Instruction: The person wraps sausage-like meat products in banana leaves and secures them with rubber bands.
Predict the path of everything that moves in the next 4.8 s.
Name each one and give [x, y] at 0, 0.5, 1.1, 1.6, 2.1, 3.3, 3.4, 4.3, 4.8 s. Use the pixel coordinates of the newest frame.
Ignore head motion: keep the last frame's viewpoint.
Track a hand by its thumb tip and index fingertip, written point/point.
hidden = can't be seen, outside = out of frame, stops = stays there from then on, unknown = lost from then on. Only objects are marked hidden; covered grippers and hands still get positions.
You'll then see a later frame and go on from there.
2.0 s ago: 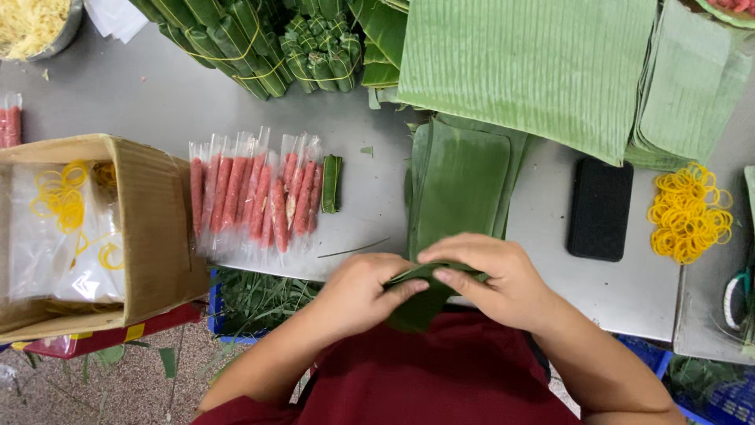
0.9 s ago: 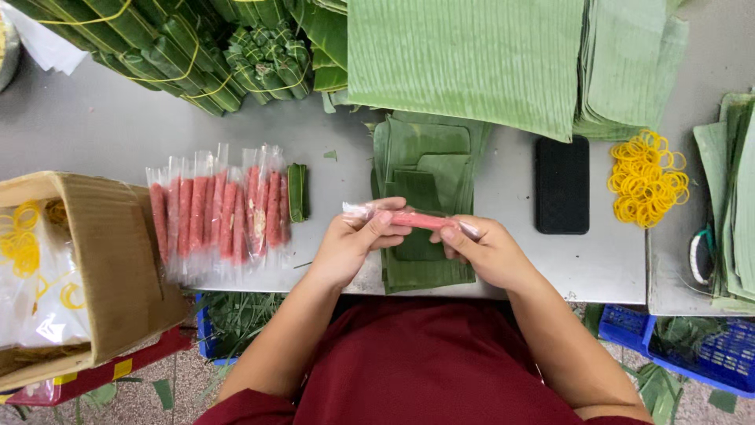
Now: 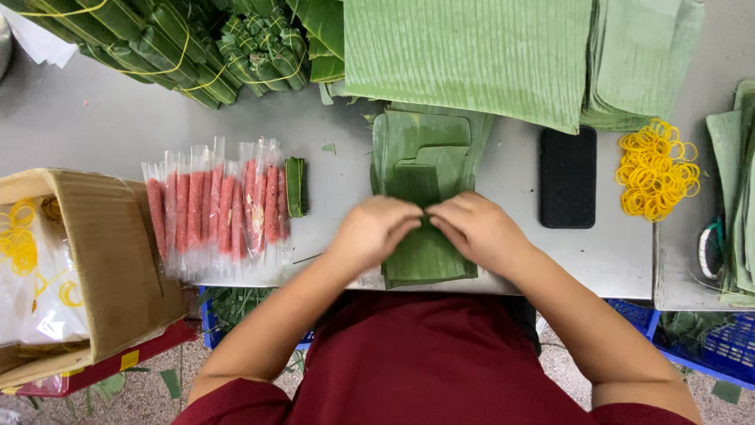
small folded dark banana leaf: [415, 195] [413, 189] [413, 170] [415, 235] hidden hidden hidden hidden hidden
banana leaf wrapper: [439, 201] [439, 201] [439, 201] [425, 189] [417, 187] [413, 162] [413, 159] [387, 223] [408, 232]
left hand: [418, 223]/[418, 210] [417, 209]/[410, 200] [419, 206]/[411, 194] [401, 268]/[406, 252] [404, 252]/[404, 234] [416, 180]/[414, 153] [417, 178]/[413, 147] [420, 233]/[417, 198] [431, 266]/[422, 189]
right hand: [430, 226]/[427, 212] [429, 218]/[427, 201] [438, 195]/[424, 168] [433, 261]/[426, 235] [423, 253]/[424, 230] [435, 187]/[427, 164] [433, 181]/[430, 154] [424, 269]/[410, 229] [437, 264]/[435, 207]

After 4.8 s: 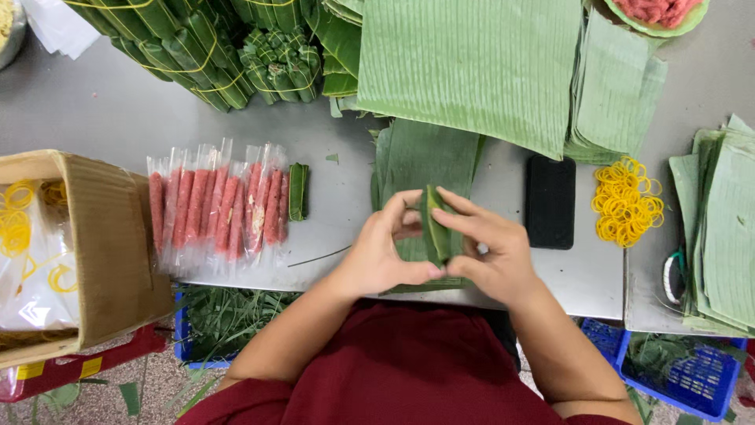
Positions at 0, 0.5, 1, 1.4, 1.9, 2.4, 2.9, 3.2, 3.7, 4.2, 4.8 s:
banana leaf wrapper: [436, 227] [447, 254] [457, 261] [473, 266] [453, 247] [452, 250] [432, 246] [425, 254] [381, 197] [423, 244] [389, 273]
yellow rubber band: hidden hidden hidden hidden hidden [648, 195] [532, 209] [436, 220] [399, 238] [418, 231] [394, 258]
left hand: [435, 271]/[429, 199] [419, 255]/[456, 242] [440, 297]/[453, 218] [452, 296]/[477, 223] [447, 286]/[448, 204] [441, 295]/[449, 207] [416, 292]/[444, 201] [415, 292]/[419, 214] [372, 216]/[398, 174] [442, 281]/[400, 198] [379, 319]/[403, 223]
right hand: [439, 270]/[440, 216] [442, 260]/[440, 246] [472, 232]/[459, 209] [483, 235]/[471, 229] [594, 175]/[604, 170] [643, 205]/[647, 205] [451, 233]/[446, 233] [458, 234]/[447, 240] [428, 290]/[425, 276] [444, 262]/[415, 229] [433, 220]/[412, 227]

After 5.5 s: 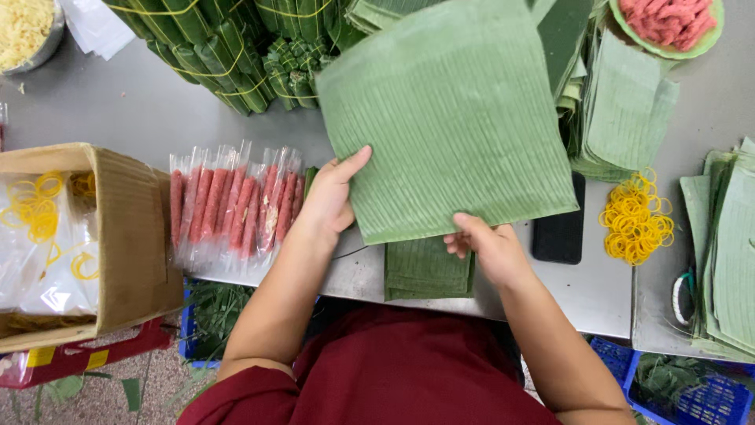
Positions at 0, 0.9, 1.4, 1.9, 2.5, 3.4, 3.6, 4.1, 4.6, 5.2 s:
large pale banana leaf sheet: [446, 124] [470, 135] [441, 134] [515, 63] [510, 70] stops
narrow banana leaf strip: hidden [370, 94] [349, 101] [177, 117] [409, 275] [434, 212] [436, 215] [435, 213] [435, 207] [434, 201]
pink sausage in clear plastic: hidden hidden hidden hidden hidden [234, 190] [292, 195] [423, 223] [428, 223] hidden
left hand: [363, 151]/[380, 146] [382, 141]/[418, 137] [392, 164]/[407, 160] [249, 166]/[249, 150] [420, 241]/[431, 241] [260, 202]/[239, 197] [306, 209]/[290, 182] [389, 206]/[403, 218] [414, 248]/[415, 224] [424, 228]/[424, 214]
right hand: [470, 208]/[457, 216] [466, 217]/[462, 222] [498, 198]/[484, 192] [516, 125]/[510, 133] [425, 320]/[417, 264] [414, 250]/[408, 227] [415, 256]/[415, 221] [458, 228]/[456, 248] [432, 250]/[434, 227] [442, 231]/[442, 215]

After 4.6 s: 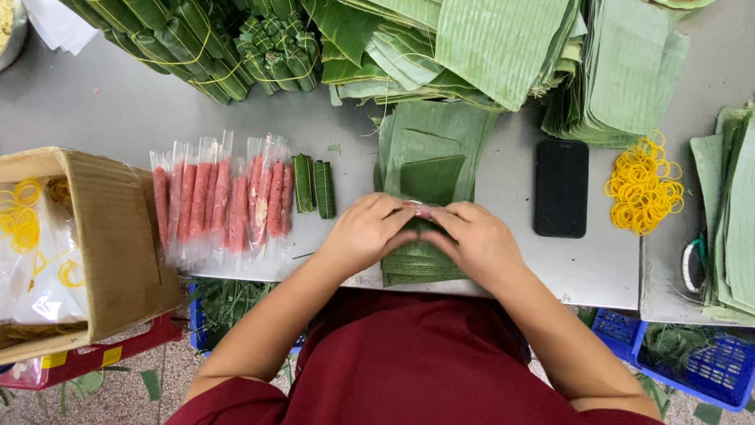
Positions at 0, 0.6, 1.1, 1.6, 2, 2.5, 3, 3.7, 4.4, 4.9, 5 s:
narrow banana leaf strip: [429, 192] [429, 186] [429, 180] [416, 187] [415, 228] hidden hidden hidden hidden hidden hidden
banana leaf wrapper: [432, 148] [432, 148] [432, 148] [429, 182] [430, 179] [431, 173] [431, 172] [432, 163] [431, 157] [430, 143] [433, 145]
left hand: [409, 236]/[408, 212] [419, 215]/[418, 200] [422, 189]/[421, 177] [404, 263]/[409, 243] [395, 264]/[401, 242] [411, 234]/[415, 224] [416, 230]/[419, 212] [424, 182]/[420, 171] [418, 179]/[420, 156] [418, 163]/[424, 130] [417, 165]/[423, 128]
right hand: [427, 238]/[429, 214] [438, 217]/[437, 201] [437, 192]/[438, 178] [432, 203]/[430, 182] [429, 254]/[426, 215] [433, 234]/[430, 215] [430, 234]/[431, 214] [437, 192]/[441, 176] [447, 181]/[442, 150] [440, 163]/[443, 131] [445, 167]/[444, 137]

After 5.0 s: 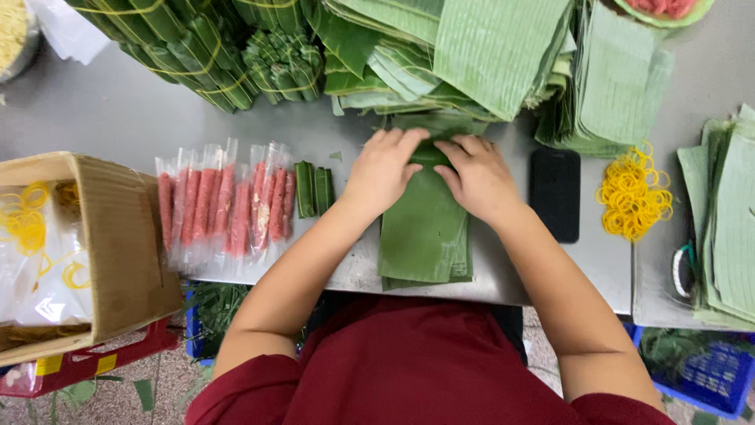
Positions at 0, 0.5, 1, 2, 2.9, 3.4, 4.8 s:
banana leaf wrapper: [429, 151] [434, 211] [418, 232] [434, 237] [453, 259] [474, 266] [471, 265]
left hand: [414, 170]/[419, 134] [430, 243]/[433, 200] [416, 256]/[417, 226] [425, 285]/[427, 198] [443, 265]/[458, 228] [452, 289]/[490, 232] [467, 307]/[474, 220]
right hand: [440, 172]/[440, 144] [476, 211]/[470, 194] [585, 156]/[594, 156] [431, 282]/[434, 218] [434, 277]/[442, 251] [491, 243]/[482, 233] [645, 161]/[647, 163]

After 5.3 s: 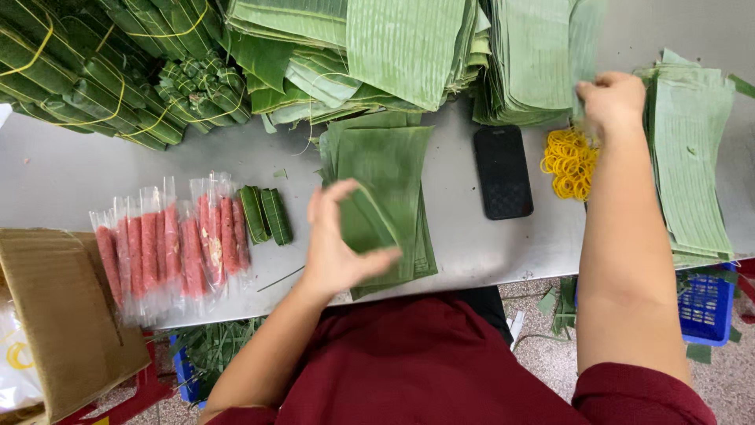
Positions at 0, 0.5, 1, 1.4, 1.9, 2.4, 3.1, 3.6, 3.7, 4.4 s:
banana leaf wrapper: [373, 221] [330, 209] [403, 264] [395, 283] [386, 206] [386, 204] [374, 249] [364, 238] [344, 237] [355, 253]
rectangular pale banana leaf piece: [572, 53] [467, 144] [404, 207] stops
yellow rubber band: hidden hidden hidden hidden hidden [592, 130] [401, 211] [367, 255] [364, 273] [387, 223]
left hand: [393, 251]/[351, 185] [350, 234]/[316, 191] [393, 299]/[393, 228] [392, 320]/[392, 247] [393, 239]/[381, 187] [390, 231]/[381, 187] [385, 290]/[358, 209] [375, 279]/[345, 205] [368, 277]/[326, 197] [392, 264]/[330, 233]
right hand: [580, 88]/[590, 87] [477, 216]/[495, 192] [582, 106]/[591, 110] [581, 113]/[588, 119] [595, 168]/[607, 163] [589, 124]/[596, 124] [412, 216]/[415, 211] [391, 278]/[387, 277] [385, 303]/[383, 296] [389, 231]/[372, 195]

